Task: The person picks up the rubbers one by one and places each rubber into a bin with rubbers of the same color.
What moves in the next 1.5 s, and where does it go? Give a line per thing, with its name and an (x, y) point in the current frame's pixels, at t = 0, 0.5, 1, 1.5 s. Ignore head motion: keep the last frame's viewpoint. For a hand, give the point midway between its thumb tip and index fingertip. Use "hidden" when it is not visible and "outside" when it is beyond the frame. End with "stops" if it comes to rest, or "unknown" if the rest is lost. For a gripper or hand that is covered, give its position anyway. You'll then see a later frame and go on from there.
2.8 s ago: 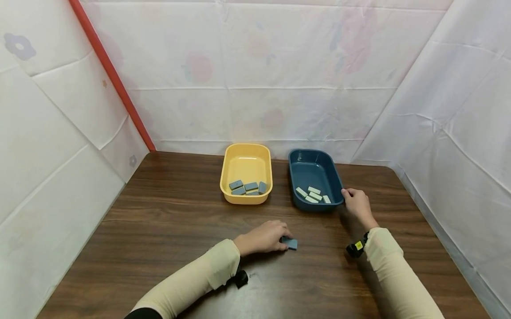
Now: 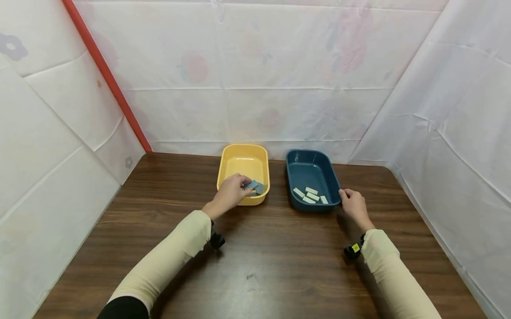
left hand: (245, 187) (239, 180) stops

